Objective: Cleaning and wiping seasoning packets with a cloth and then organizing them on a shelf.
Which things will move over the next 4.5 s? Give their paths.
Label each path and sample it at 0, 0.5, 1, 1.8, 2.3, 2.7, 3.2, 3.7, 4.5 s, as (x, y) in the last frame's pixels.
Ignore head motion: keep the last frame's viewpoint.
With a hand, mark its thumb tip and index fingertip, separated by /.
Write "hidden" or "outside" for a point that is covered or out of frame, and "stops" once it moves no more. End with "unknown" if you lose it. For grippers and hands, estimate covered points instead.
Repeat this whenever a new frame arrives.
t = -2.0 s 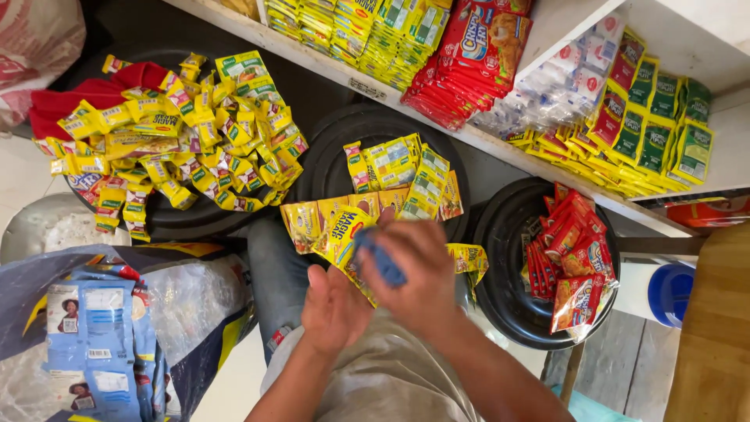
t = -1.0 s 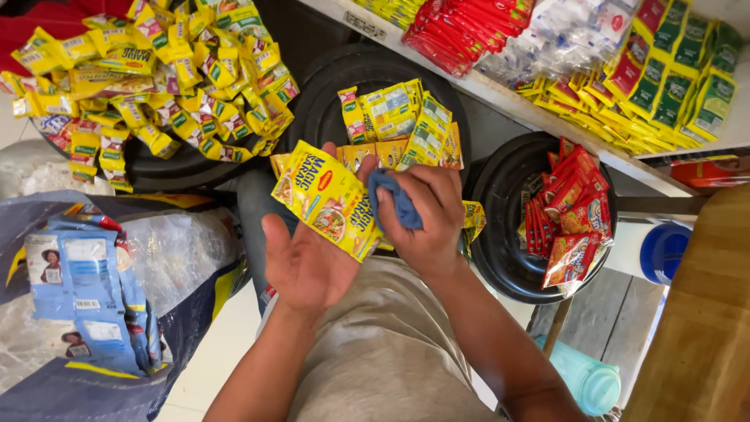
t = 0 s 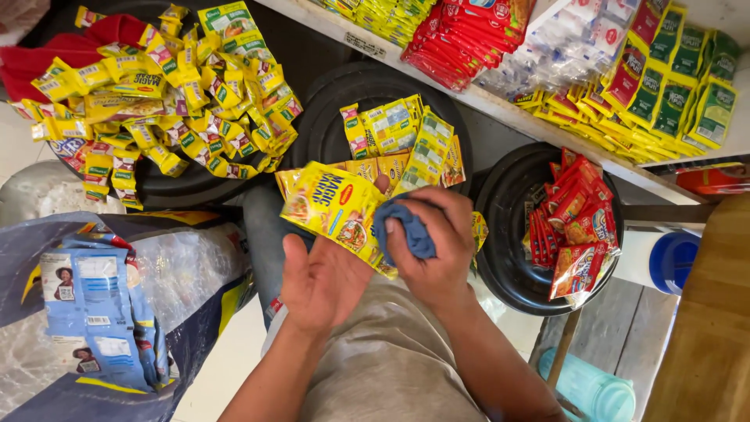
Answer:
blue cloth: (405, 229) (368, 258) (381, 229) (431, 252) (406, 247) (398, 226) (396, 247) (393, 231) (454, 211)
long yellow Magic Sarap sachet strip: (340, 213) (332, 196) (335, 205) (337, 210) (357, 215) (349, 210) (352, 206) (351, 207) (358, 216)
left hand: (286, 239)/(358, 190) (310, 208)/(355, 182) (314, 216)/(372, 198) (270, 199)/(326, 164) (337, 238)/(381, 210) (306, 235)/(358, 188) (280, 238)/(359, 175) (292, 244)/(373, 202) (270, 242)/(347, 174)
right hand: (382, 226)/(392, 209) (356, 250)/(360, 233) (364, 220)/(367, 203) (422, 247)/(416, 234) (401, 234)/(398, 217) (383, 229)/(392, 198) (376, 239)/(377, 224) (371, 232)/(371, 217) (434, 203)/(432, 190)

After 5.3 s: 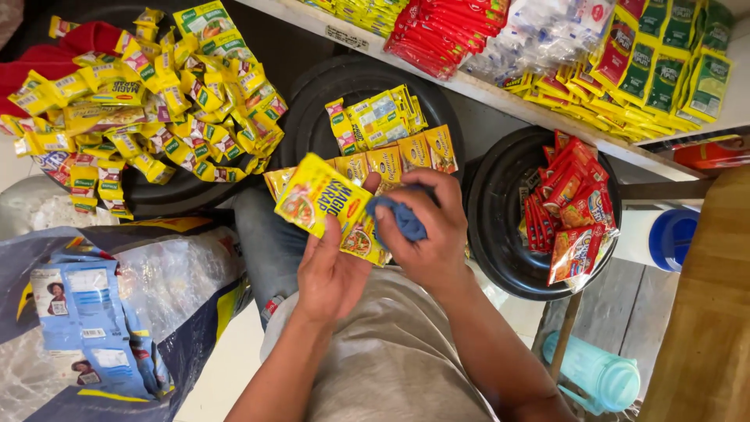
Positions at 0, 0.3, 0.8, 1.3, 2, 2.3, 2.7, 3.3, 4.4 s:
blue cloth: (398, 219) (379, 238) (384, 223) (376, 253) (418, 252) (409, 256) (392, 259) (383, 260) (412, 255)
long yellow Magic Sarap sachet strip: (330, 206) (322, 206) (323, 205) (329, 208) (359, 204) (361, 210) (352, 210) (348, 207) (345, 205)
left hand: (330, 220)/(354, 179) (323, 221)/(352, 180) (313, 212)/(348, 175) (309, 215)/(341, 188) (295, 211)/(369, 185) (323, 233)/(380, 202) (349, 232)/(377, 212) (340, 230)/(378, 212) (275, 186)/(332, 159)
right hand: (377, 209)/(384, 200) (361, 225)/(364, 211) (363, 218)/(365, 205) (364, 260)/(367, 240) (411, 237)/(409, 231) (395, 241)/(398, 231) (378, 244)/(382, 228) (367, 250)/(370, 233) (399, 243)/(399, 234)

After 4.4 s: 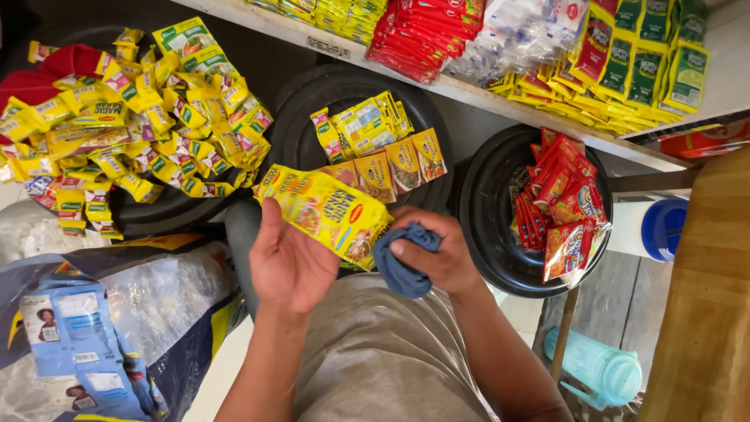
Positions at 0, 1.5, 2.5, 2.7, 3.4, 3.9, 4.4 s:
blue cloth: (402, 260) (362, 241) (364, 177) (339, 226) (407, 266) (395, 256) (374, 234)
long yellow Magic Sarap sachet strip: (332, 215) (307, 208) (307, 203) (294, 195) (322, 213) (328, 211) (315, 211)
left hand: (261, 199)/(317, 170) (303, 232)/(345, 199) (334, 217)/(357, 214) (290, 223)/(349, 209) (237, 210)/(324, 169) (325, 221)/(346, 219) (313, 217)/(353, 209)
right hand: (388, 249)/(388, 240) (346, 235)/(347, 214) (343, 172)/(353, 159) (321, 207)/(327, 200) (392, 260)/(395, 248) (381, 240)/(393, 231) (355, 226)/(356, 215)

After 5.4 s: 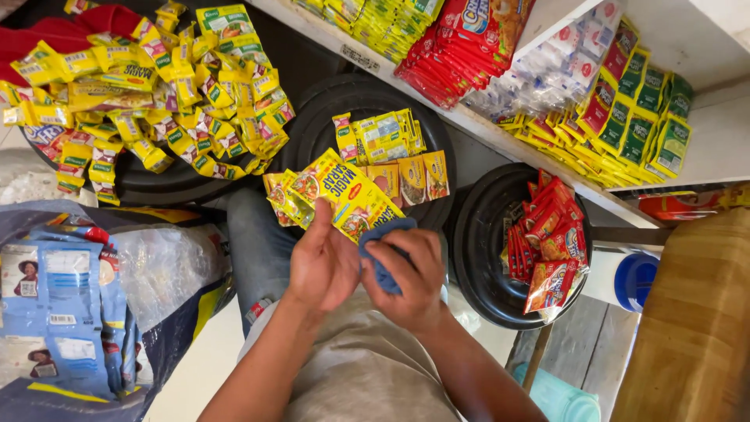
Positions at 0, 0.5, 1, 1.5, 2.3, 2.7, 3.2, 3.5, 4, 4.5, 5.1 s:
blue cloth: (383, 251) (429, 253) (416, 249) (409, 250) (387, 259) (385, 252) (430, 273) (418, 267) (405, 274) (394, 250) (378, 248)
long yellow Magic Sarap sachet strip: (342, 197) (354, 209) (360, 220) (356, 209) (353, 210) (347, 211) (363, 223) (365, 225) (353, 224) (344, 214) (344, 207)
left hand: (318, 193)/(370, 179) (310, 188)/(353, 174) (358, 219)/(402, 218) (344, 209)/(380, 206) (330, 208)/(379, 202) (343, 219)/(388, 227) (336, 214)/(365, 189) (347, 226)/(385, 210) (337, 217)/(372, 202) (324, 216)/(370, 191) (307, 220)/(388, 215)
right hand: (368, 251)/(371, 240) (424, 237)/(422, 231) (400, 237)/(407, 226) (394, 244)/(400, 231) (378, 251)/(379, 240) (375, 240)/(376, 230) (418, 270)/(416, 263) (406, 263)/(406, 253) (390, 266)/(395, 254) (378, 241)/(380, 230) (358, 244)/(364, 231)

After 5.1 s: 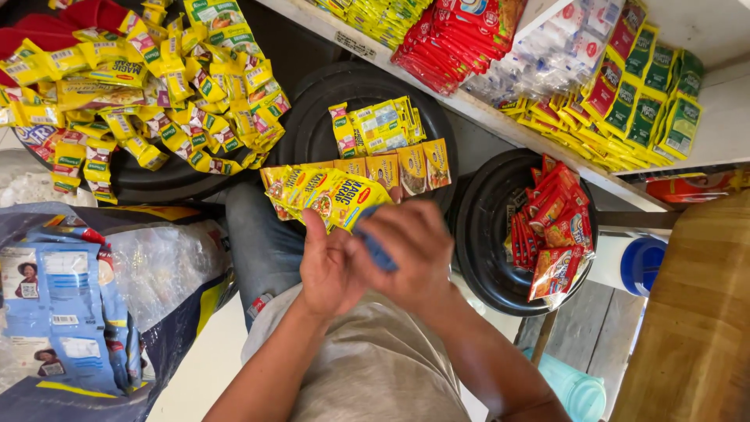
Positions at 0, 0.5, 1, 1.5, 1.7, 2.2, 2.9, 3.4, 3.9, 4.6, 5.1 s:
blue cloth: (375, 240) (380, 245) (414, 224) (423, 269) (425, 257) (451, 233) (381, 248) (398, 229) (403, 234) (424, 278) (419, 242)
long yellow Magic Sarap sachet strip: (340, 198) (335, 200) (345, 205) (356, 216) (357, 220) (356, 216) (346, 202) (345, 207) (344, 209) (340, 223) (350, 219)
left hand: (302, 212)/(385, 205) (283, 206)/(384, 194) (271, 201)/(364, 168) (291, 185)/(366, 174) (345, 214)/(398, 221) (376, 227)/(389, 207) (332, 206)/(387, 214) (313, 215)/(380, 193) (285, 204)/(364, 176) (301, 207)/(349, 171) (352, 217)/(376, 197)
right hand: (354, 236)/(360, 223) (366, 234)/(367, 228) (398, 211)/(402, 203) (414, 257)/(414, 255) (412, 244)/(412, 244) (449, 218)/(449, 211) (372, 241)/(371, 229) (380, 222)/(380, 211) (385, 227)/(386, 215) (412, 274)/(406, 262) (398, 241)/(413, 214)

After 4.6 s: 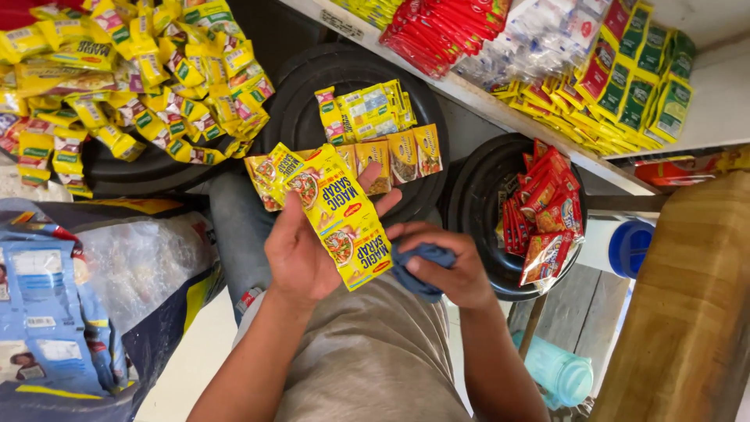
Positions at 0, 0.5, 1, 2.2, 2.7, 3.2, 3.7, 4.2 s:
blue cloth: (422, 268) (417, 233) (407, 243) (443, 209) (341, 252) (405, 239) (477, 223) (510, 241)
long yellow Magic Sarap sachet strip: (335, 213) (346, 209) (347, 207) (344, 219) (411, 279) (331, 275) (395, 254) (378, 205)
left hand: (294, 198)/(343, 159) (348, 207)/(373, 185) (328, 199)/(368, 171) (400, 285)/(413, 261) outside/(477, 420) outside/(327, 417) (265, 377)/(253, 258) (257, 273)/(259, 245)
right hand: (410, 265)/(404, 252) (395, 231)/(411, 204) (387, 239)/(389, 227) (426, 202)/(431, 170) (322, 243)/(345, 177) (325, 220)/(321, 202) (456, 212)/(457, 190) (492, 237)/(490, 227)

